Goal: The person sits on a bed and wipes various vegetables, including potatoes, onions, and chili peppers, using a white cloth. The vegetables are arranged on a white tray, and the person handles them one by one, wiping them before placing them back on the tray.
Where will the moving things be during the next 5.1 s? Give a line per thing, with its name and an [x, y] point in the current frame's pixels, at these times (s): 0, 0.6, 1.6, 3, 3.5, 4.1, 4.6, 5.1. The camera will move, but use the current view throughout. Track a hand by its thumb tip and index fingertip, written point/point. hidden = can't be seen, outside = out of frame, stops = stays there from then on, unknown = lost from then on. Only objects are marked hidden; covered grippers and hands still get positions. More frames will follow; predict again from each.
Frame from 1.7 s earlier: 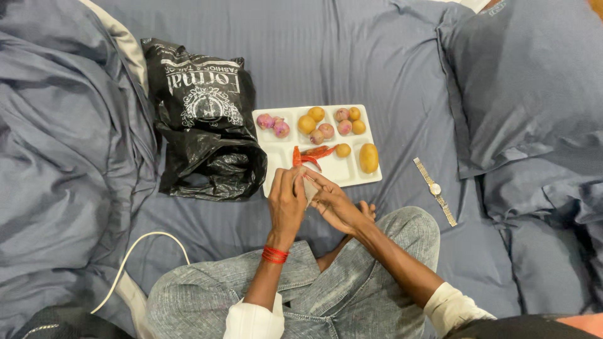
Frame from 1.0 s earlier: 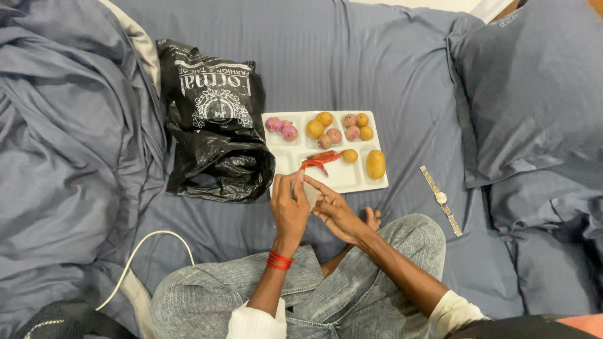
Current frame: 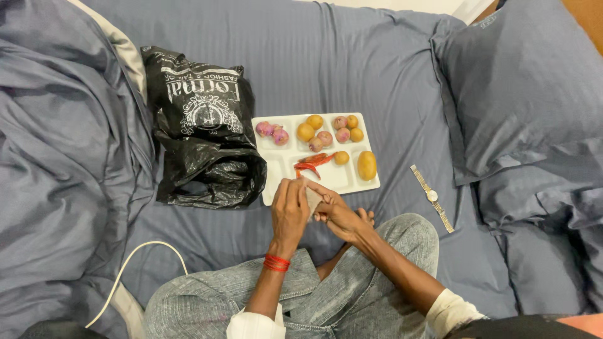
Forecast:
white cloth: [312, 200] [309, 196] [299, 193] [312, 199] [311, 200] [304, 197] [308, 196] [311, 198]
red-orange chili pepper: [300, 176] hidden [318, 215] [317, 203] [314, 206] stops
left hand: [302, 185]/[303, 178] [299, 181]/[299, 174] [287, 178]/[286, 173] [309, 187]/[308, 181] [306, 187]/[306, 182] [297, 182]/[297, 175] [301, 181]/[301, 175] [305, 183]/[305, 176]
right hand: [312, 211]/[298, 179] [314, 208]/[304, 179] [306, 205]/[299, 183] [317, 186]/[303, 176] [315, 188]/[301, 178] [311, 192]/[296, 183] [313, 189]/[299, 176] [314, 184]/[298, 177]

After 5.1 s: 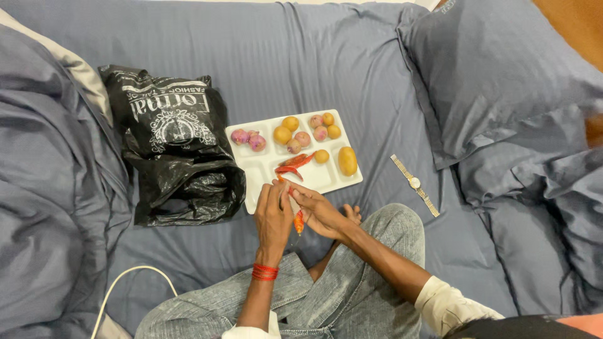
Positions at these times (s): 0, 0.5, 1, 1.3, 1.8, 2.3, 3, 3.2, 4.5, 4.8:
white cloth: [293, 205] [298, 205] [305, 208] [312, 216] [312, 215] [310, 214] [319, 223] [317, 226] [320, 219] [324, 229]
red-orange chili pepper: [297, 213] [301, 209] [297, 185] [299, 184] [298, 181] [298, 182] [310, 178] [318, 176] [307, 177] [320, 179]
left hand: [286, 191]/[284, 184] [289, 189]/[288, 184] [297, 194]/[296, 189] [305, 201]/[304, 196] [306, 199]/[305, 196] [305, 198]/[306, 195] [314, 206]/[314, 201] [314, 208]/[316, 204] [312, 204]/[314, 198] [319, 211]/[323, 207]
right hand: [295, 191]/[279, 184] [299, 186]/[282, 182] [302, 182]/[288, 173] [304, 181]/[293, 171] [303, 182]/[292, 168] [304, 181]/[290, 166] [313, 174]/[305, 156] [321, 165]/[315, 148] [312, 175]/[304, 157] [322, 162]/[308, 152]

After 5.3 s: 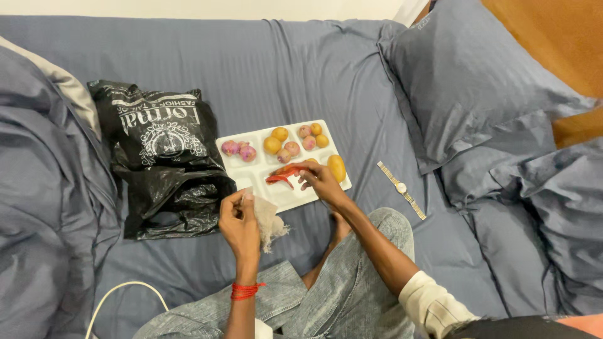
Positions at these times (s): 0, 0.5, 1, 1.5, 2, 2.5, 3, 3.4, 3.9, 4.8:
white cloth: [267, 220] [267, 224] [264, 221] [262, 218] [271, 224] [267, 224] [264, 224] [264, 213] [276, 220] [294, 202]
red-orange chili pepper: [292, 169] [282, 176] [275, 178] [288, 170] stops
left hand: [248, 195]/[247, 193] [246, 201]/[245, 198] [245, 199]/[243, 196] [241, 199]/[240, 196] [246, 204]/[247, 203] [241, 201]/[247, 200] [240, 200]/[244, 198] [242, 199]/[245, 195] [256, 202]/[258, 200] [286, 186]/[289, 171]
right hand: [299, 171]/[291, 165] [285, 176]/[281, 171] [285, 181]/[277, 175] [269, 164]/[264, 157] [208, 189]/[208, 186] [203, 174]/[202, 168] [212, 179]/[211, 172] [203, 190]/[199, 182] [292, 165]/[281, 177] [294, 185]/[285, 179]

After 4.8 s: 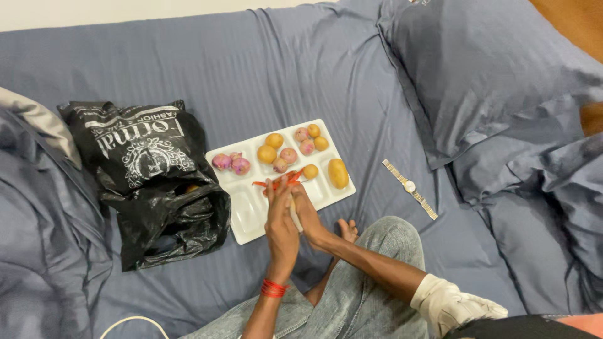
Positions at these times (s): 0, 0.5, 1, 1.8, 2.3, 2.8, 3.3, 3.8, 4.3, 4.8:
white cloth: [295, 218] [294, 219] [293, 219] [284, 227] [291, 235] [302, 219] [292, 221] [300, 216] [291, 225] [290, 237]
yellow potato: [291, 202] [290, 204] [288, 208] [285, 215] [292, 211] [297, 198] [291, 203] [296, 199] [291, 203] [289, 210]
left hand: [285, 201]/[289, 184] [282, 200]/[282, 184] [279, 198]/[282, 186] [264, 196]/[275, 185] [271, 189]/[287, 189] [291, 200]/[291, 179] [278, 195]/[285, 180] [288, 199]/[293, 180] [274, 193]/[280, 179] [270, 189]/[282, 181]
right hand: [297, 194]/[288, 187] [296, 195]/[287, 190] [294, 199]/[289, 193] [289, 199]/[281, 202] [295, 188]/[286, 199] [298, 195]/[283, 187] [294, 188]/[281, 191] [297, 186]/[286, 180] [295, 186]/[285, 189] [289, 189]/[282, 201]

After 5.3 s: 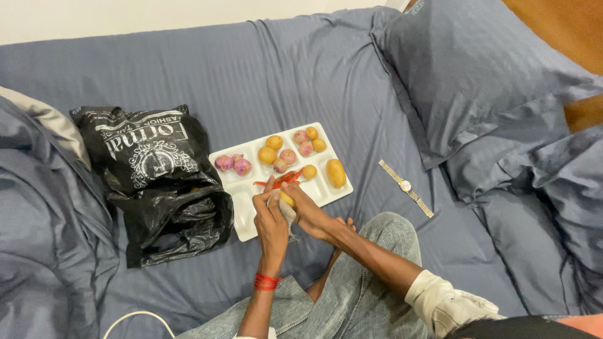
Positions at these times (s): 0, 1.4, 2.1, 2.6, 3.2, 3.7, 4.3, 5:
white cloth: [287, 215] [286, 217] [287, 220] [301, 245] [301, 245] [295, 251] [296, 220] [319, 220]
yellow potato: [286, 199] [287, 205] [284, 202] [291, 214] [292, 217] [288, 213] [288, 203] hidden
left hand: [275, 195]/[273, 196] [275, 191]/[276, 192] [273, 199]/[274, 199] [282, 208]/[286, 205] [284, 209]/[283, 192] [280, 201]/[283, 191] [286, 205]/[286, 187] [310, 206]/[301, 191]
right hand: [288, 185]/[279, 189] [290, 191]/[278, 187] [290, 188]/[275, 191] [291, 193]/[281, 199] [294, 194]/[276, 180] [290, 188]/[273, 175] [293, 179]/[269, 180] [304, 177]/[277, 185]

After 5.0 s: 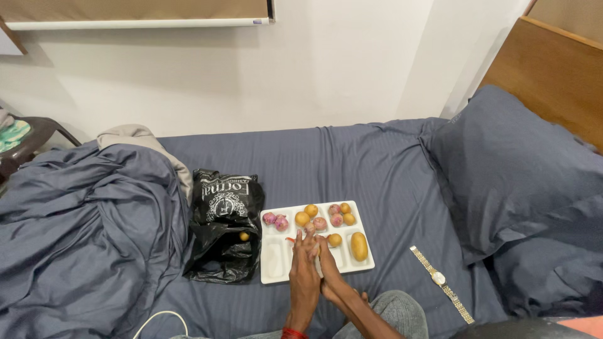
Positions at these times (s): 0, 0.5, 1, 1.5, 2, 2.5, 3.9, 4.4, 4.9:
yellow potato: hidden hidden [315, 244] [317, 243] [322, 247] [326, 251] stops
left hand: [311, 252]/[310, 241] [313, 254]/[315, 243] [317, 260]/[323, 246] [321, 256]/[324, 248] [322, 245]/[326, 228] [314, 249]/[318, 247] [306, 236]/[311, 237] [310, 237]/[317, 239] [312, 239]/[314, 238]
right hand: [321, 237]/[303, 240] [328, 242]/[308, 244] [326, 238]/[308, 241] [329, 237]/[316, 240] [336, 234]/[327, 235] [335, 242]/[331, 242] [327, 244]/[322, 248] [329, 239]/[325, 238] [332, 244]/[325, 244]

